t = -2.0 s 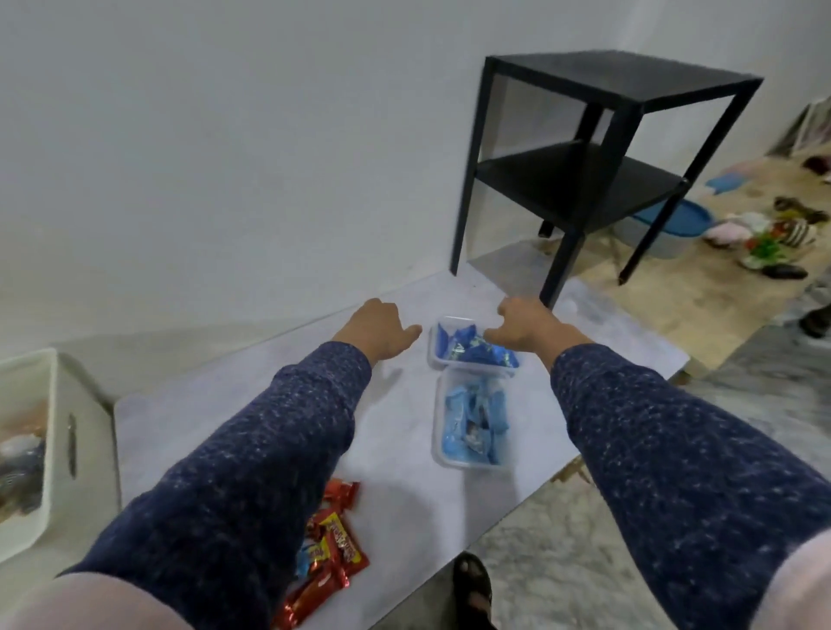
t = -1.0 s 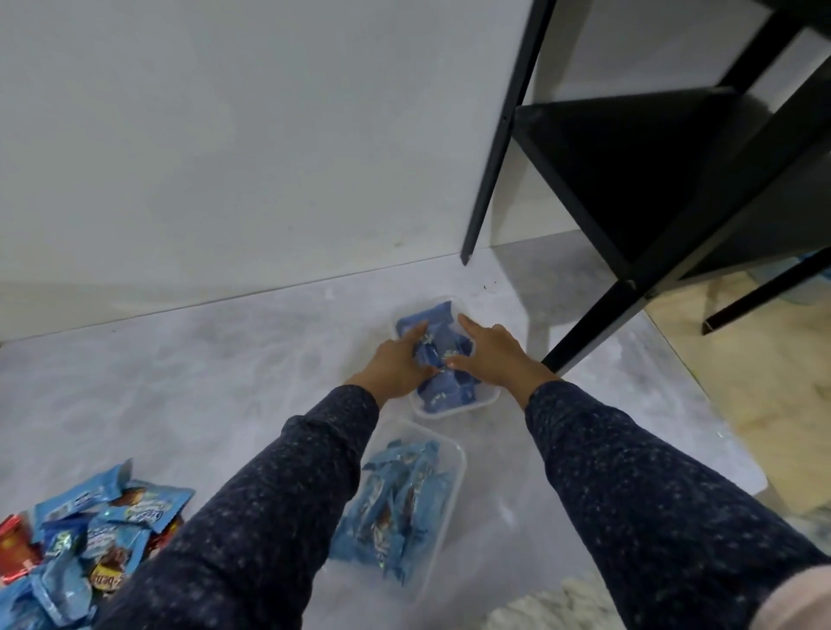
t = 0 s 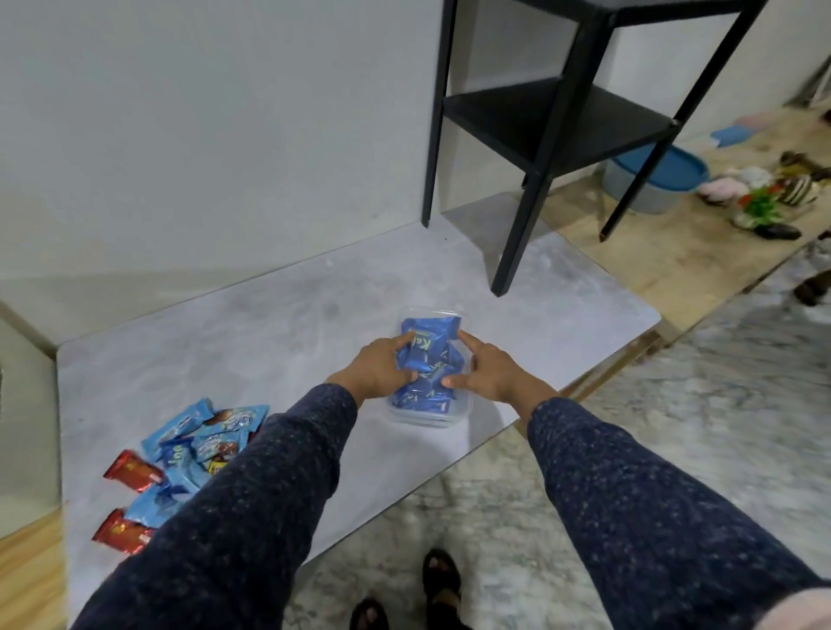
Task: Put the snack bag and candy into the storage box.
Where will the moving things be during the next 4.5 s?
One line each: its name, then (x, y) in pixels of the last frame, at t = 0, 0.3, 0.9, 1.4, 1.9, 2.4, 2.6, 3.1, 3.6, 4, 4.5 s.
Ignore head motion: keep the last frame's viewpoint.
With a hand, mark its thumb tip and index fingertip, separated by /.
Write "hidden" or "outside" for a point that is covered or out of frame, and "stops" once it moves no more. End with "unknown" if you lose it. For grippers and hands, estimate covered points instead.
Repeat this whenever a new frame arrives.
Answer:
clear tub of dark blue snack packets: (428, 362) (429, 363) (378, 332) outside outside outside outside outside stops
clear tub of light blue snack packets: (427, 413) (428, 413) (383, 383) (33, 418) outside hidden hidden hidden outside stops
left hand: (417, 371)/(410, 329) (422, 386)/(411, 338) (373, 355)/(346, 302) outside outside outside outside outside outside outside outside
right hand: (440, 379)/(457, 329) (439, 389)/(453, 338) (397, 358)/(390, 293) outside outside outside outside outside outside outside (74, 444)/(123, 382)

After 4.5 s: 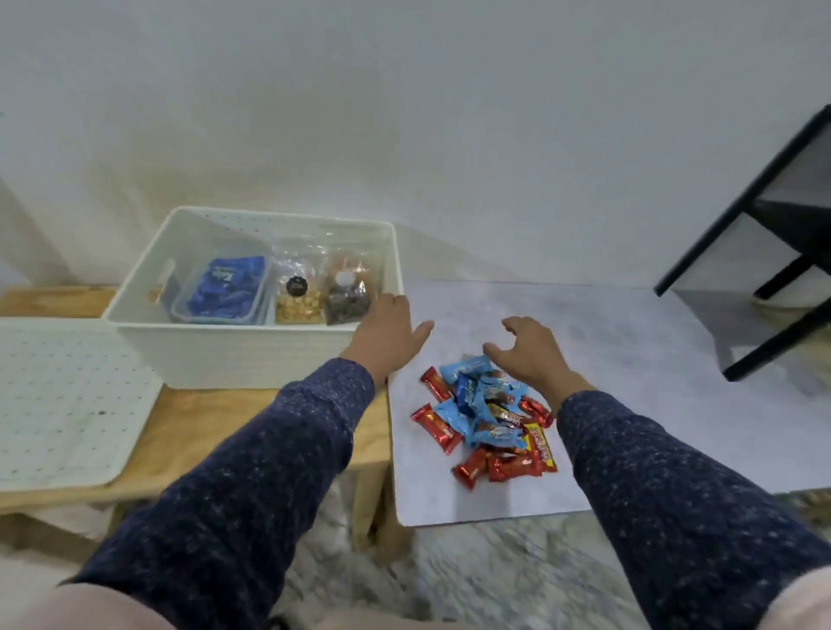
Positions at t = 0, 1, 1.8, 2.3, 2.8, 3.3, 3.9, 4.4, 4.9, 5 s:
handful of blue and red candy bars: (473, 444) (471, 425) (488, 387) (445, 278) (309, 276) (324, 325) stops
handful of red candy bars: (522, 449) (510, 420) (528, 394) (475, 294) (343, 292) (364, 327) stops
handful of light blue and red candy bars: (510, 396) (510, 396) (510, 396) (510, 396) (510, 396) (510, 396) (510, 396) (511, 364) (497, 372) (497, 374)
left hand: (428, 319)/(400, 305) (491, 439)/(481, 416) (494, 401)/(482, 389) (444, 292)/(427, 282) (308, 282)/(293, 277) (332, 272)/(313, 272) (491, 312)/(462, 278) (511, 397)/(478, 341) (488, 385)/(470, 373) (489, 385)/(470, 376)
right hand: (484, 345)/(505, 320) (505, 439)/(508, 416) (531, 410)/(542, 395) (486, 318)/(495, 298) (332, 301)/(344, 277) (365, 278)/(388, 254) (522, 343)/(536, 301) (514, 403)/(509, 344) (497, 379)/(497, 364) (500, 378)/(501, 370)

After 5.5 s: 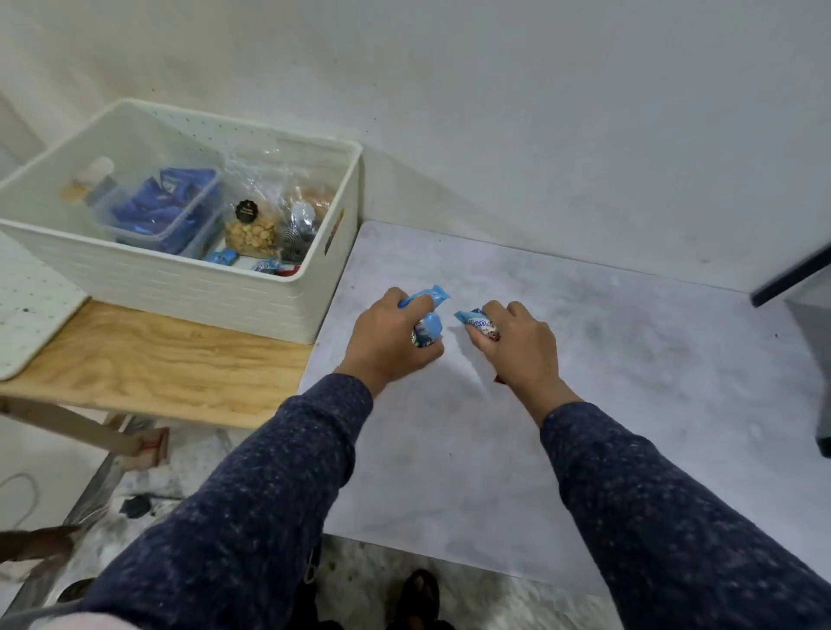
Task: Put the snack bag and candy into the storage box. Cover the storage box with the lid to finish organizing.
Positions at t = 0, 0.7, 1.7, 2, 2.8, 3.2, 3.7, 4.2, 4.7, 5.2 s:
handful of mostly blue candy bars: (425, 316) (247, 157) (234, 249) stops
handful of light blue and red candy bars: (479, 323) (287, 164) (291, 268) stops
white perforated box lid: (29, 309) (29, 309) (29, 309) (29, 309) (29, 309) (56, 290) (44, 308) (26, 336) outside (64, 202)
left hand: (433, 345)/(425, 316) (240, 162)/(230, 124) (245, 212)/(226, 205) (157, 129)/(131, 116) outside outside outside outside outside outside
right hand: (472, 330)/(487, 324) (252, 148)/(283, 142) (252, 220)/(287, 202) (221, 166)/(266, 151) outside outside/(16, 300) outside/(13, 294) outside outside (56, 204)/(75, 134)

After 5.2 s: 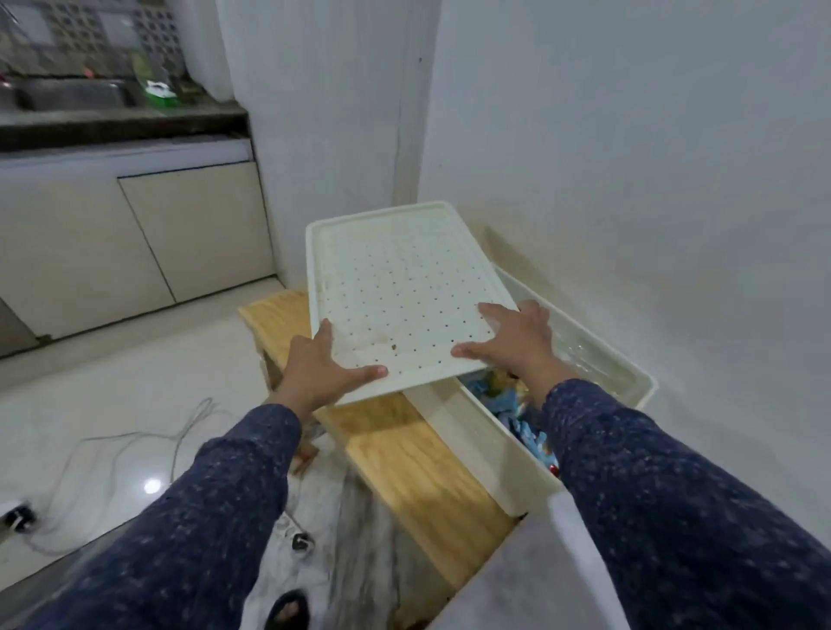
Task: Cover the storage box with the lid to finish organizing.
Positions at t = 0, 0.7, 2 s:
white perforated box lid: (405, 296) (516, 360) (515, 356)
left hand: (392, 367)/(325, 325) (573, 449)/(477, 396) (545, 426)/(511, 390)
right hand: (453, 348)/(481, 303) (608, 421)/(629, 401) (610, 418)/(619, 401)

